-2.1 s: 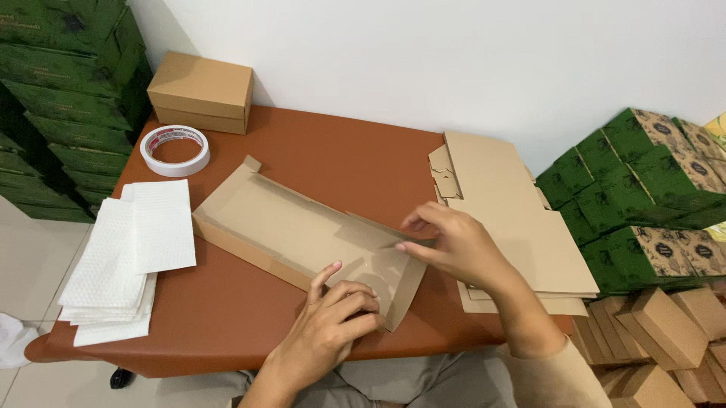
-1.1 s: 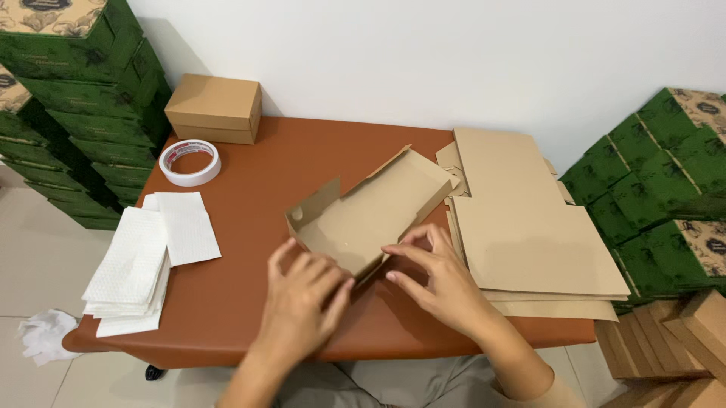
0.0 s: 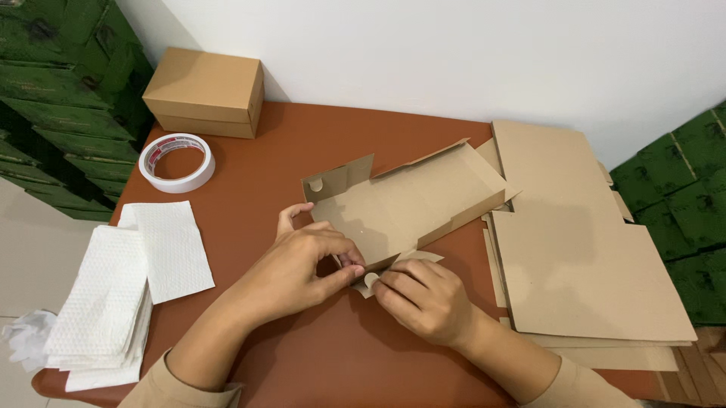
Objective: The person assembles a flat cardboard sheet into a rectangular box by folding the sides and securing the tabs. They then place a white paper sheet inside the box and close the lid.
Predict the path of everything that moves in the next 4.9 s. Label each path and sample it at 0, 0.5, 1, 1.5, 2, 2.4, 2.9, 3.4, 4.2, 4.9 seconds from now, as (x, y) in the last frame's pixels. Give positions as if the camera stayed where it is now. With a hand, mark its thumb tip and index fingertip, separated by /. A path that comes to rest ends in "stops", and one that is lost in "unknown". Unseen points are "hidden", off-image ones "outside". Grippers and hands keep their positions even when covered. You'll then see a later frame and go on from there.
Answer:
brown cardboard folding box with tabs: (397, 213) (397, 213) (399, 213) (401, 212) (412, 216) (425, 217) (397, 225) (400, 214) (388, 212) (372, 201)
left hand: (363, 272)/(357, 281) (366, 271)/(360, 277) (369, 278)/(367, 274) (373, 298)/(371, 265) (369, 297)/(353, 298) (393, 313)/(381, 318) (347, 280)/(345, 281) (381, 260)/(378, 258) (373, 262)/(372, 260) (374, 259)/(373, 252)
right hand: (377, 277)/(380, 285) (374, 284)/(383, 292) (372, 287)/(380, 297) (378, 280)/(383, 275) (375, 278)/(377, 291) (395, 285)/(378, 301) (477, 211)/(472, 201) (443, 239)/(436, 220) (423, 234)/(425, 233) (397, 240)/(396, 246)

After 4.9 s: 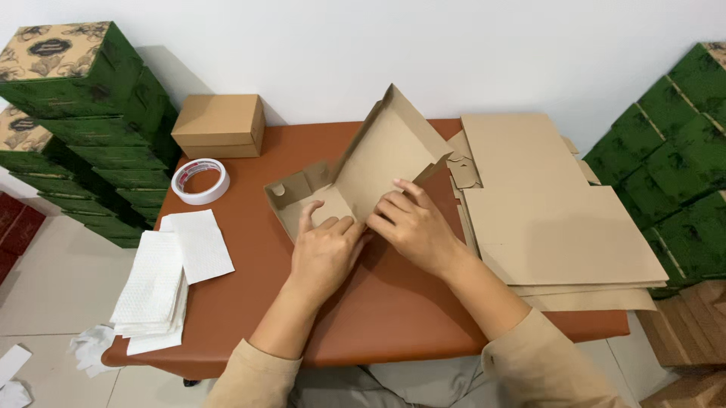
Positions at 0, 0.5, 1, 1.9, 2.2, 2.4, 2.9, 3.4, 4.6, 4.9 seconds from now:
brown cardboard folding box with tabs: (354, 187) (353, 185) (348, 197) (361, 187) (365, 190) (365, 191) (367, 191) (371, 191) (395, 200) (394, 198)
left hand: (362, 235)/(361, 229) (363, 236)/(357, 238) (361, 234)/(355, 233) (359, 229)/(353, 242) (361, 229)/(358, 238) (360, 230)/(359, 238) (360, 236)/(362, 242) (365, 241)/(365, 248) (387, 253)/(383, 259) (390, 247)/(392, 246)
right hand: (377, 215)/(377, 221) (395, 193)/(375, 185) (388, 216)/(371, 194) (371, 217)/(373, 217) (377, 221)/(379, 223) (377, 220)/(380, 223) (375, 218)/(380, 222) (378, 220)/(377, 226) (392, 242)/(393, 244) (397, 240)/(392, 243)

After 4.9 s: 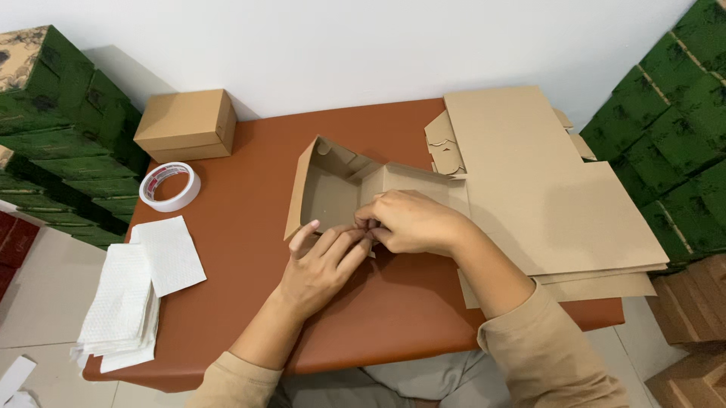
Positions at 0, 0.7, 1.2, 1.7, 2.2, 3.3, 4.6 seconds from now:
brown cardboard folding box with tabs: (365, 193) (367, 192) (362, 189) (353, 191) (354, 187) (346, 173) (314, 167)
left hand: (361, 246)/(365, 244) (362, 248)/(364, 243) (346, 235)/(351, 231) (345, 231)/(348, 230) (352, 235)/(345, 236) (298, 197)/(293, 183) (325, 202)/(327, 183)
right hand: (373, 236)/(368, 240) (380, 234)/(367, 234) (365, 228)/(359, 233) (362, 232)/(360, 234) (361, 234)/(347, 225) (391, 161)/(390, 174) (365, 204)/(359, 194)

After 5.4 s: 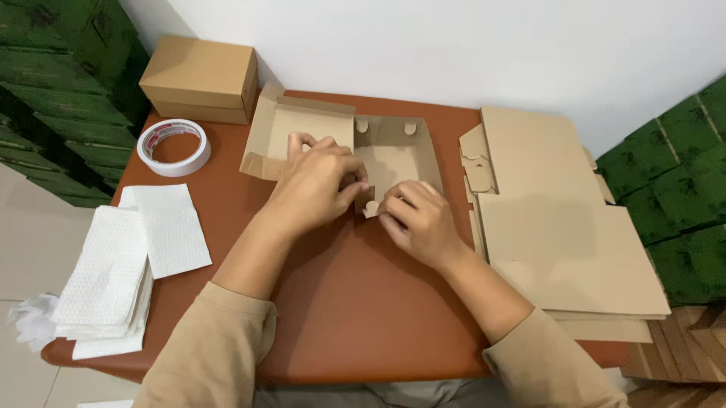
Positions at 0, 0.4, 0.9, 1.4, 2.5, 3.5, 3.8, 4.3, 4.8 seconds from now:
brown cardboard folding box with tabs: (352, 150) (345, 153) (344, 155) (342, 156) (342, 156) (342, 153) (341, 159) (380, 158) (393, 157)
left hand: (360, 190)/(359, 190) (365, 198)/(364, 197) (361, 196)/(360, 197) (365, 198)/(363, 198) (361, 218)/(364, 199) (364, 212)/(360, 206) (370, 203)/(368, 193) (319, 215)/(319, 202) (330, 218)/(336, 212)
right hand: (380, 209)/(386, 217) (376, 206)/(384, 218) (375, 205)/(382, 218) (376, 205)/(382, 218) (376, 205)/(384, 212) (375, 201)/(368, 200) (376, 217)/(377, 210) (416, 194)/(415, 191) (379, 214)/(374, 186)

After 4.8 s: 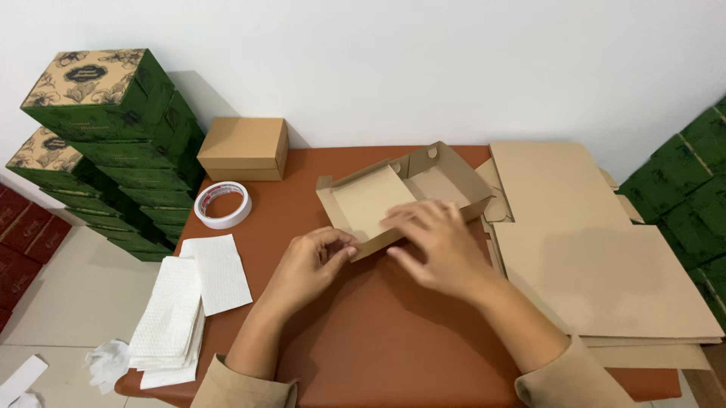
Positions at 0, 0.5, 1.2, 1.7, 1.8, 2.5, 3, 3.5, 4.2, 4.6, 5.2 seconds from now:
left hand: (351, 255)/(356, 250) (355, 249)/(356, 248) (357, 255)/(352, 250) (360, 264)/(354, 256) (358, 264)/(353, 255) (357, 258)/(357, 252) (356, 259)/(356, 255) (357, 257)/(360, 254) (348, 268)/(355, 267) (353, 264)/(356, 263) (348, 272)/(357, 270)
right hand: (394, 248)/(387, 224) (377, 258)/(380, 264) (373, 255)/(376, 259) (363, 263)/(367, 265) (363, 261)/(368, 265) (365, 260)/(368, 264) (365, 260)/(368, 265) (360, 262)/(369, 268) (356, 272)/(369, 277) (357, 275)/(372, 280) (356, 269)/(365, 274)

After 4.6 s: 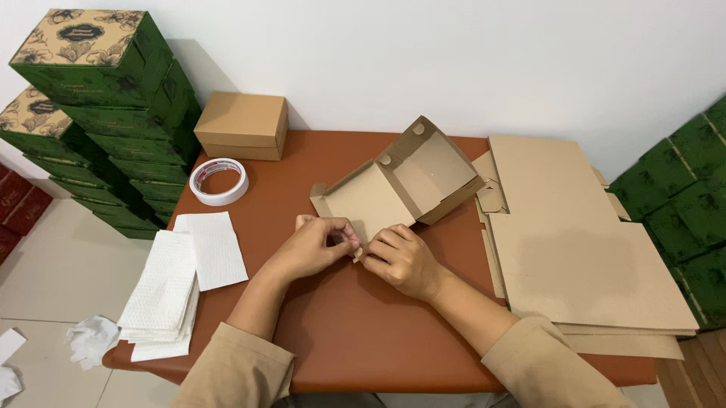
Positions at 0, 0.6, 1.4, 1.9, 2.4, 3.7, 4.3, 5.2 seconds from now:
left hand: (353, 246)/(355, 246) (348, 253)/(356, 252) (352, 253)/(348, 252) (351, 250)/(347, 249) (345, 261)/(343, 254) (350, 251)/(348, 252) (354, 249)/(349, 253) (349, 237)/(350, 234)
right hand: (358, 256)/(371, 262) (357, 251)/(365, 256) stops

